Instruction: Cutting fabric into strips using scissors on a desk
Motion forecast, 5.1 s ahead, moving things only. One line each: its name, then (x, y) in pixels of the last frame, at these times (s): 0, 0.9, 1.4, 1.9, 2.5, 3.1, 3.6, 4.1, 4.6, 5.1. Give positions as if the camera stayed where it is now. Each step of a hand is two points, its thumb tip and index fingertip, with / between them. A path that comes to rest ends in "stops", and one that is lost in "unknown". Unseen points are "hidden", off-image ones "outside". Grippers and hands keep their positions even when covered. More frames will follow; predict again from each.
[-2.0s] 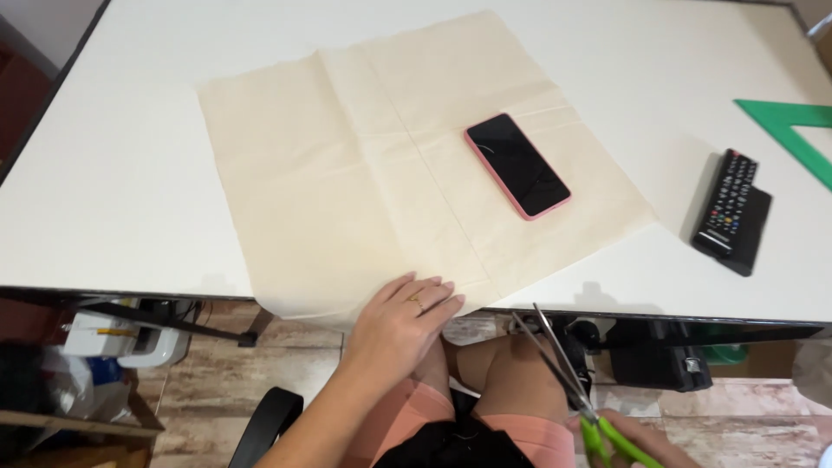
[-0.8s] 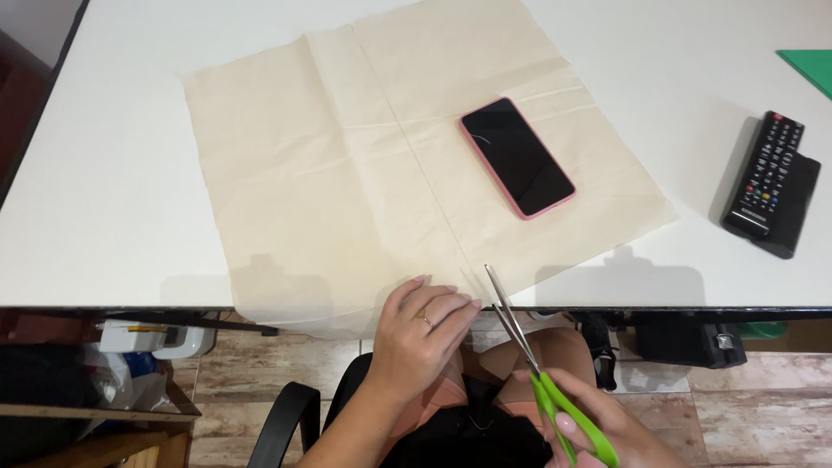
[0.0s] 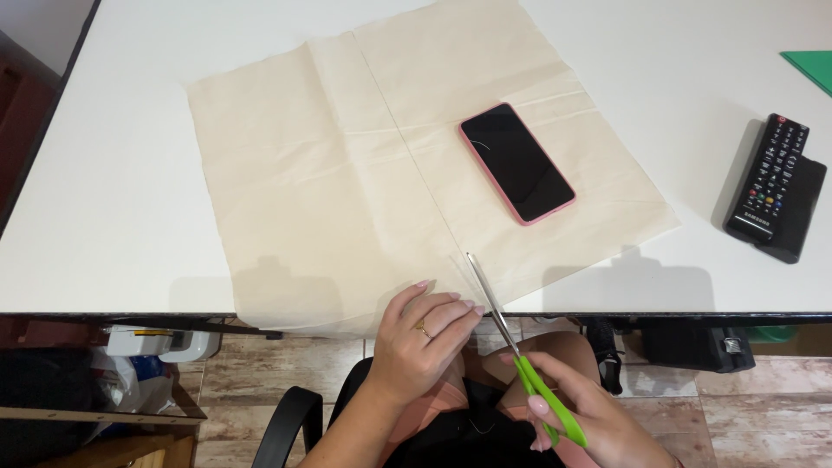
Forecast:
green-handled scissors: (517, 356) (517, 362) (518, 364) (513, 342) (506, 321) (508, 319) (493, 294) (491, 296) (521, 347) (481, 272)
left hand: (473, 309)/(479, 313) (474, 313)/(478, 316) (477, 311)/(477, 305) (467, 307)/(476, 303) (465, 310)/(478, 305) (466, 310)/(477, 307) (463, 312)/(475, 311) (457, 315)/(471, 312) (437, 313)/(451, 309) (443, 315)/(454, 311)
right hand: (528, 399)/(511, 358) (523, 406)/(509, 366) (520, 405)/(504, 366) (515, 382)/(501, 345) (506, 354)/(489, 335) (507, 352)/(490, 326) (492, 323)/(483, 325) (487, 329)/(479, 326) (550, 367)/(502, 353) (487, 284)/(479, 313)

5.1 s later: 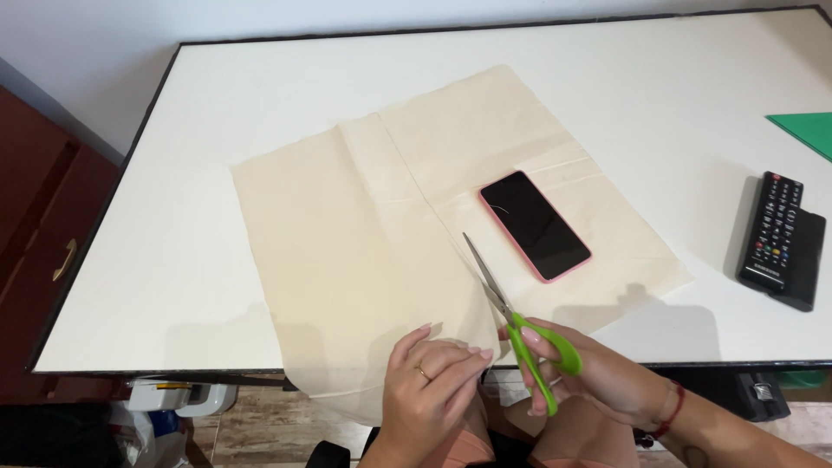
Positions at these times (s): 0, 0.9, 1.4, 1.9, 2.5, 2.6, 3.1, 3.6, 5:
green-handled scissors: (511, 319) (501, 306) (498, 305) (491, 284) (486, 277) (486, 279) (482, 284) (478, 286) (465, 259)
left hand: (477, 361)/(488, 356) (477, 360)/(491, 358) (478, 361)/(493, 360) (476, 361)/(492, 361) (479, 364)/(493, 365) (479, 365)/(493, 365) (442, 272)/(411, 220) (429, 285)/(395, 233) (434, 292)/(393, 232)
right hand: (518, 330)/(510, 358) (498, 324)/(494, 340) (495, 328)/(487, 339) (491, 300)/(492, 322) (485, 297)/(487, 315) (485, 298)/(484, 315) (478, 302)/(467, 311) (474, 305)/(461, 309) (460, 278)/(455, 287)

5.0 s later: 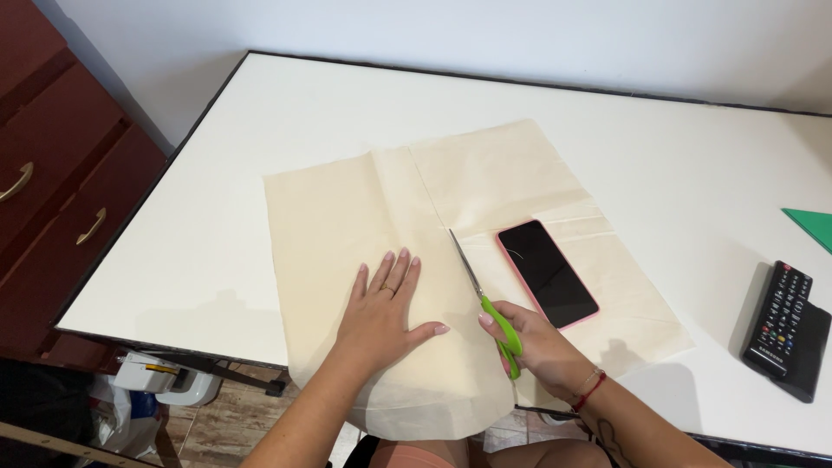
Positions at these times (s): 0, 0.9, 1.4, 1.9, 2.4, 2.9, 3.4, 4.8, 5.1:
green-handled scissors: (482, 298) (472, 275) (470, 274) (460, 253) (459, 256) (590, 342) (629, 305) (513, 188) (523, 193)
cream fabric sheet with marked line: (458, 273) (458, 273) (458, 273) (458, 273) (458, 273) (458, 273) (463, 292) (473, 286) (472, 286)
smartphone in pink case: (546, 273) (546, 273) (546, 273) (546, 273) (546, 273) (546, 273) (546, 273) (523, 212) (516, 204)
left hand: (446, 325)/(416, 259) (449, 326)/(417, 264) (448, 328)/(417, 265) (445, 328)/(416, 263) (445, 329)/(416, 263) (428, 330)/(406, 267) (404, 330)/(377, 279) (458, 318)/(452, 259) (459, 312)/(451, 271)
right hand: (476, 315)/(468, 323) (471, 289)/(463, 298) (465, 288)/(460, 291) (454, 263)/(468, 287) (452, 269)/(452, 284) (583, 360)/(561, 331) (630, 339)/(635, 303) (509, 227)/(525, 183) (516, 235)/(525, 189)

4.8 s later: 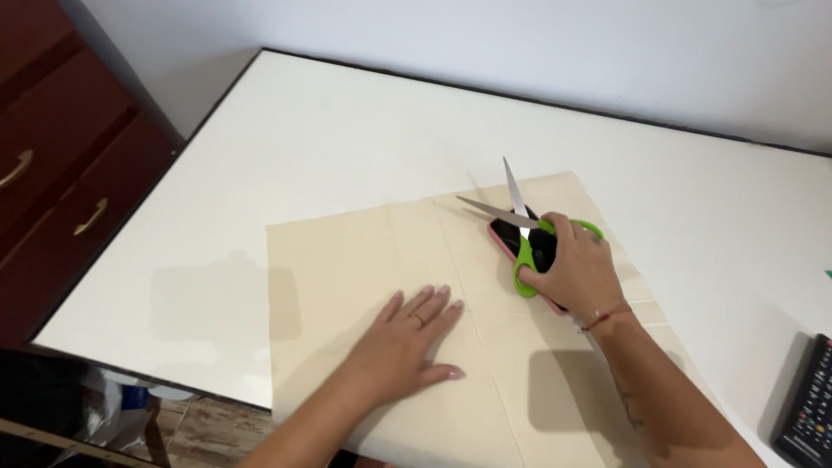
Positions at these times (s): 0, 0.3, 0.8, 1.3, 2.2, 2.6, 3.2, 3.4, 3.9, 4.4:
green-handled scissors: (530, 227) (542, 239) (547, 365) (495, 335) (480, 317) (478, 317) (479, 319) (478, 318) (468, 288) (467, 290)
left hand: (458, 371)/(458, 301) (460, 361)/(455, 312) (442, 319)/(429, 322) (449, 335)/(438, 332) (431, 319)/(396, 259) (430, 320)/(394, 258) stops
right hand: (523, 271)/(544, 223) (530, 286)/(544, 234) (569, 377)/(531, 386) (502, 346)/(481, 359) (481, 334)/(476, 352) (478, 337)/(470, 348) (476, 343)/(467, 344) (476, 342)/(468, 340) (466, 301)/(464, 317) (463, 307)/(461, 317)

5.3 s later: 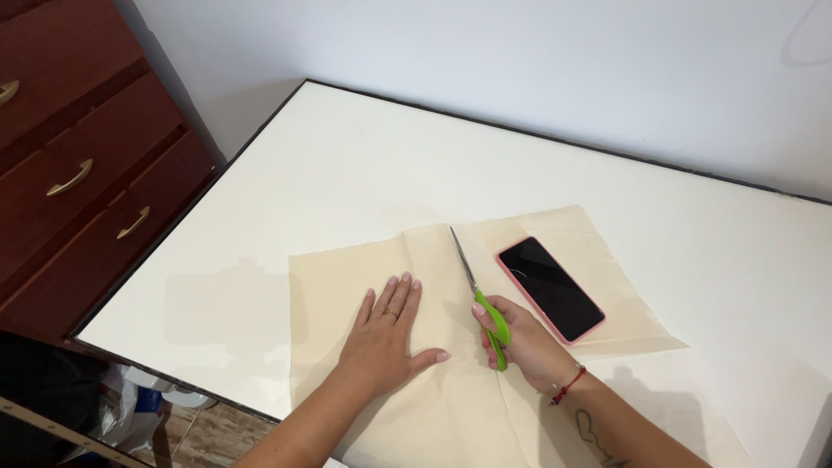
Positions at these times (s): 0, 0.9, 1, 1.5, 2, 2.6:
green-handled scissors: (477, 292) (469, 265) (468, 265) (470, 267) (673, 266) (695, 291)
cream fabric strip: hidden hidden hidden hidden (358, 320) (348, 303)
left hand: (449, 352)/(416, 283) (448, 354)/(418, 285) (448, 354)/(418, 286) (449, 356)/(418, 286) (403, 275)/(403, 219) (515, 439)/(501, 397)
right hand: (473, 306)/(468, 316) (463, 270)/(472, 296) (463, 271)/(472, 295) (464, 276)/(461, 282) (669, 296)/(684, 269) (627, 309)/(630, 276)

